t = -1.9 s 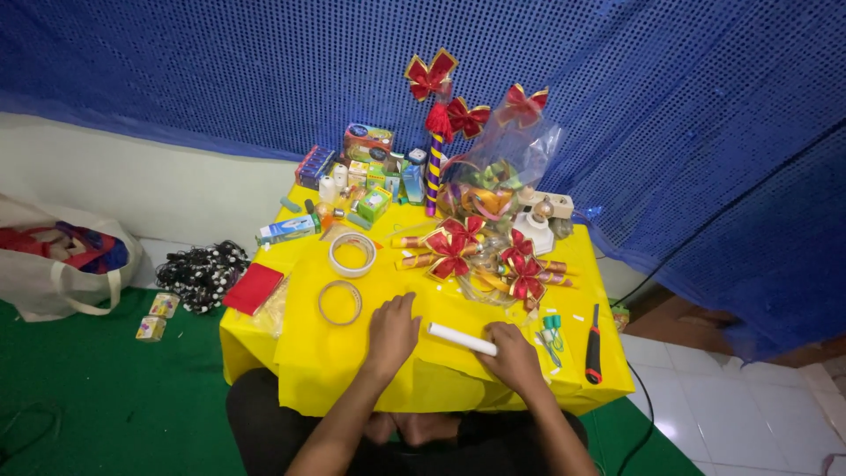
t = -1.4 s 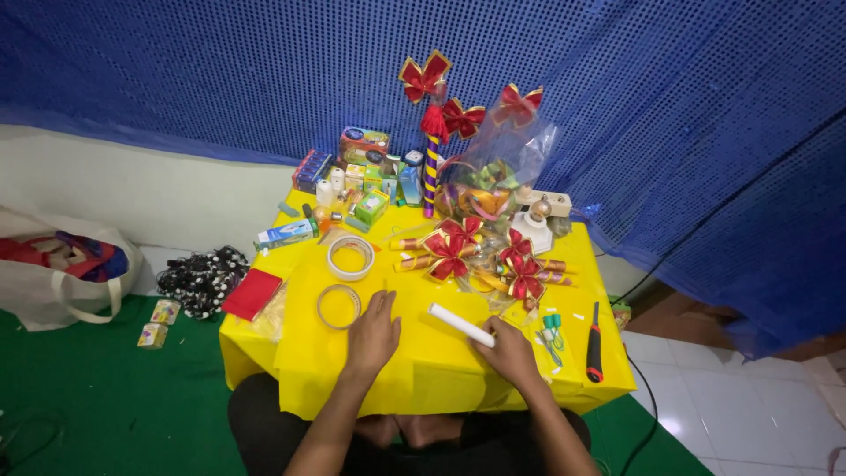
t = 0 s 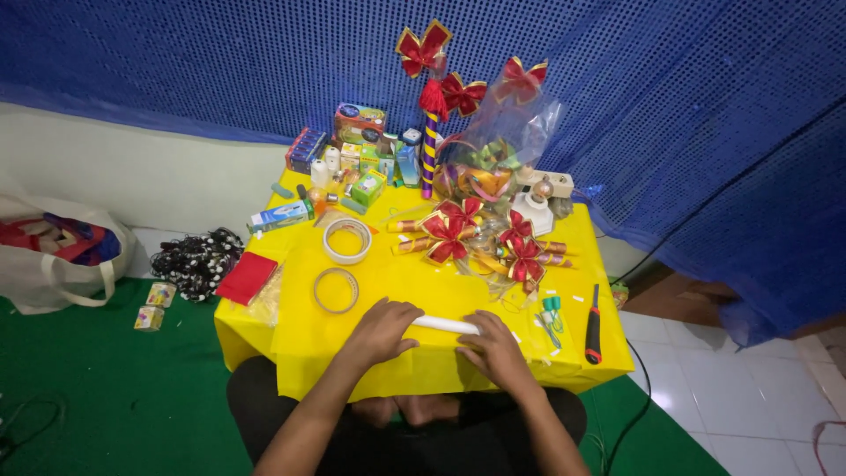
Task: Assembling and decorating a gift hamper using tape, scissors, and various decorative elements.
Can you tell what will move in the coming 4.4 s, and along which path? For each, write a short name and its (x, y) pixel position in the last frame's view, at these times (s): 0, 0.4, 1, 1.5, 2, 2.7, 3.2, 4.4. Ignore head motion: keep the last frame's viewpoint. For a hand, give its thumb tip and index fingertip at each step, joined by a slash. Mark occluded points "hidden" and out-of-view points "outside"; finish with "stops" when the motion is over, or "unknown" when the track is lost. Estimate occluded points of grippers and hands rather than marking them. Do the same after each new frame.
small yellow wrapping sheet: (447, 324) (445, 326) (443, 329) (441, 331) (439, 336) stops
right hand: (460, 352)/(462, 341) (468, 337)/(464, 334) (460, 339)/(461, 327) (454, 337)/(446, 324) (452, 346)/(446, 329) (450, 342)/(454, 342) stops

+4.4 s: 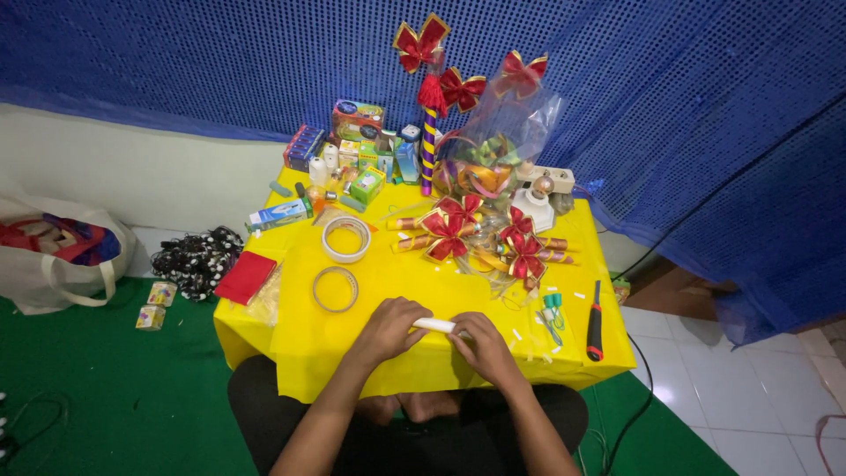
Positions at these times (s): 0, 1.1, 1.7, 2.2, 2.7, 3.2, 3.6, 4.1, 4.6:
white paper tube: (439, 325) (439, 325) (440, 324) (436, 278) (442, 287) (448, 298) (453, 307) (454, 306) (473, 317)
small yellow wrapping sheet: (438, 336) (437, 336) (442, 337) (445, 287) (430, 294) (434, 304) (448, 301) (446, 300) (447, 320)
left hand: (423, 333)/(430, 321) (426, 331)/(427, 319) (429, 327)/(432, 317) (428, 300)/(427, 287) (425, 298)/(435, 290) (439, 315)/(442, 303) (456, 333)/(448, 311) (458, 340)/(453, 315) (404, 306)/(414, 289)
right hand: (452, 337)/(456, 337) (454, 337)/(458, 337) (513, 326)/(497, 320) (463, 336)/(471, 315) (449, 331)/(449, 308) (449, 328)/(450, 303) (460, 332)/(466, 296) (464, 323)/(463, 295) (481, 309)/(472, 284)

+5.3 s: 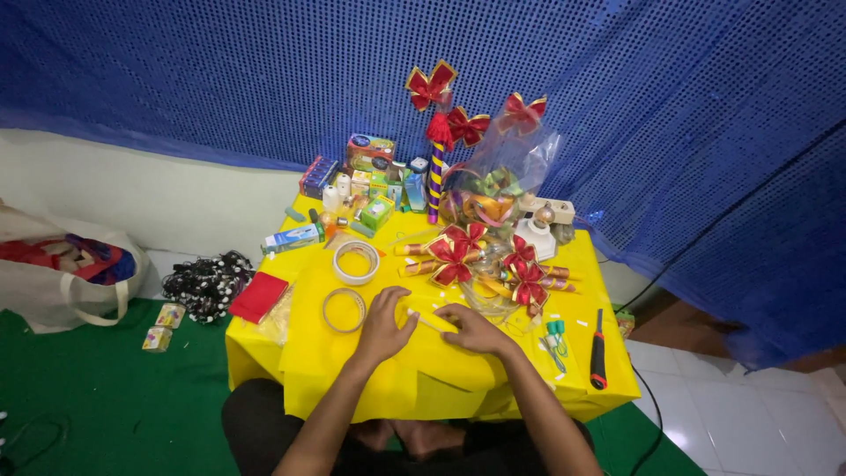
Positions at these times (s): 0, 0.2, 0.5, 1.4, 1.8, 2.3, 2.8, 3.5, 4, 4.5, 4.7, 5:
small yellow wrapping sheet: (436, 342) (434, 345) (434, 343) (439, 341) (439, 343) (438, 344) (444, 343) (452, 341) stops
left hand: (414, 316)/(409, 293) (411, 324)/(412, 299) (412, 321)/(414, 301) (412, 326)/(413, 292) (412, 328)/(421, 304) (416, 327)/(421, 301) (435, 316)/(440, 306) (434, 328)/(440, 317) (432, 333)/(445, 317) (432, 328)/(440, 317) stops
right hand: (447, 337)/(437, 313) (448, 332)/(435, 313) (454, 333)/(444, 315) (460, 328)/(459, 314) (461, 330)/(460, 318) (464, 329)/(461, 325) (466, 332)/(461, 328) (474, 341)/(468, 326) (474, 343)/(466, 330) (473, 342)/(464, 327) (476, 345)/(469, 332) (478, 345)/(470, 337)

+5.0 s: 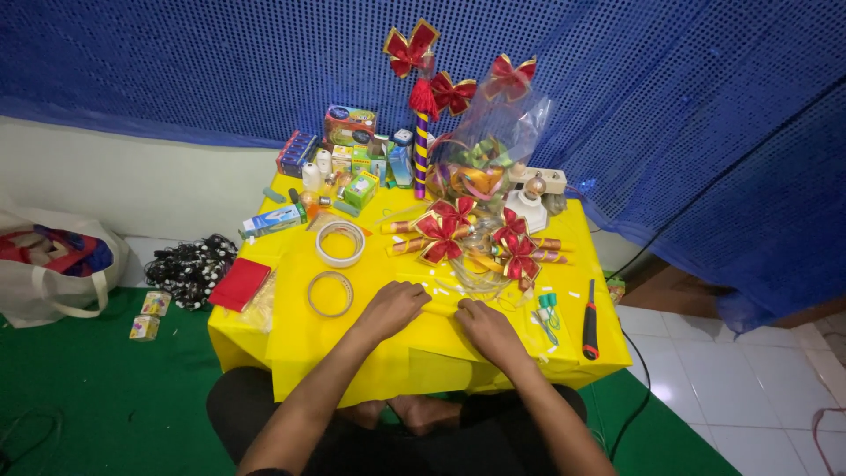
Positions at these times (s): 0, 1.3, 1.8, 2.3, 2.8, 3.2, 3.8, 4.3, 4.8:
small yellow wrapping sheet: (442, 321) (436, 321) (439, 320) (443, 321) (444, 323) (447, 325) (452, 326) (450, 294) (430, 306)
left hand: (419, 307)/(426, 299) (404, 308)/(416, 298) (406, 309)/(414, 302) (411, 307)/(419, 298) (412, 309)/(428, 296) (432, 313)/(448, 303) (431, 311)/(453, 298) (434, 321)/(433, 293) (420, 330)/(420, 303)
right hand: (467, 324)/(459, 317) (479, 330)/(469, 324) (476, 331)/(469, 324) (473, 331)/(469, 325) (480, 330)/(468, 323) (477, 328)/(466, 323) (476, 331)/(465, 312) (456, 349)/(480, 310) (452, 341)/(452, 335)

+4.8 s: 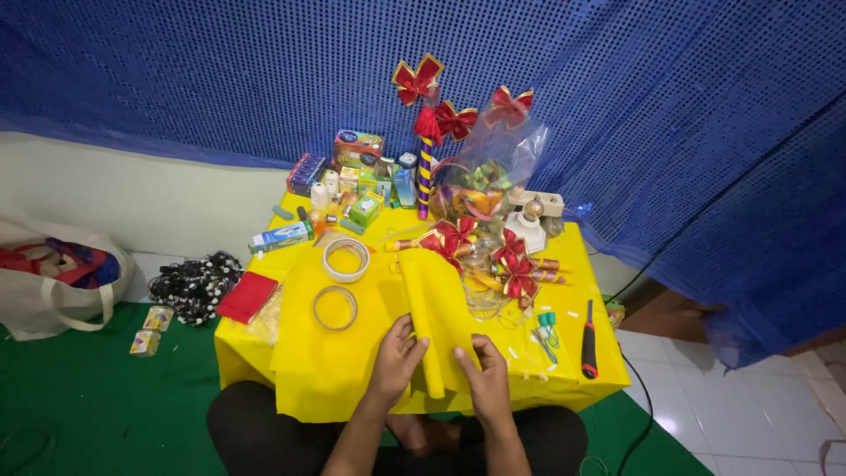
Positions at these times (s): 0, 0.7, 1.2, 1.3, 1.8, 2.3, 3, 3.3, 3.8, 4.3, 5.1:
white paper tube: hidden hidden hidden hidden (412, 340) (418, 347) (421, 351) (430, 353) (429, 354) hidden hidden
small yellow wrapping sheet: (436, 320) (423, 327) (407, 327) (406, 325) (410, 329) (420, 339) stops
left hand: (427, 343)/(426, 317) (427, 352)/(416, 320) (420, 352)/(403, 320) (420, 353)/(402, 321) (424, 353)/(410, 327) (386, 331)/(384, 313) (385, 326)/(387, 306) (387, 327)/(388, 310) (381, 326)/(385, 310) (379, 326)/(382, 307) (378, 309)/(374, 296)
right hand: (457, 354)/(458, 348) (459, 363)/(460, 357) (451, 365)/(448, 349) (451, 364)/(447, 354) (450, 366)/(449, 350) (462, 375)/(463, 359) (470, 375)/(468, 364) (465, 377)/(462, 370) (464, 377)/(465, 358) (462, 376)/(459, 366) (442, 396)/(449, 384)

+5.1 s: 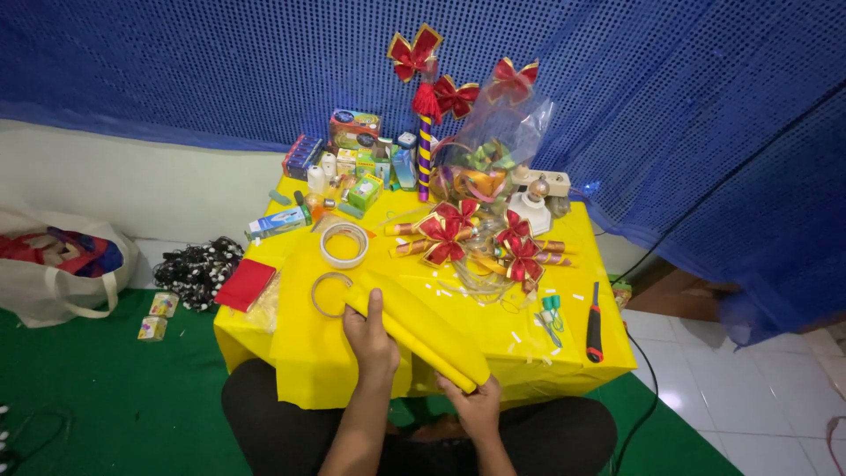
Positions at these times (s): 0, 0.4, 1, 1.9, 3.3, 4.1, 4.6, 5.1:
small yellow wrapping sheet: (418, 332) (425, 332) (425, 332) (436, 323) (465, 324) (463, 318) (457, 311) (450, 305)
left hand: (376, 296)/(371, 283) (391, 301)/(385, 274) (394, 316)/(379, 286) (423, 315)/(420, 290) (430, 323)/(432, 309) (434, 316)/(436, 307) (428, 316)/(438, 296) (446, 331)/(447, 325)
right hand: (442, 383)/(449, 371) (456, 370)/(453, 364) (458, 380)/(458, 369) (458, 374)/(445, 363) (505, 318)/(505, 310) (502, 327)/(495, 312) (497, 325)/(490, 312) (461, 318)/(456, 303)

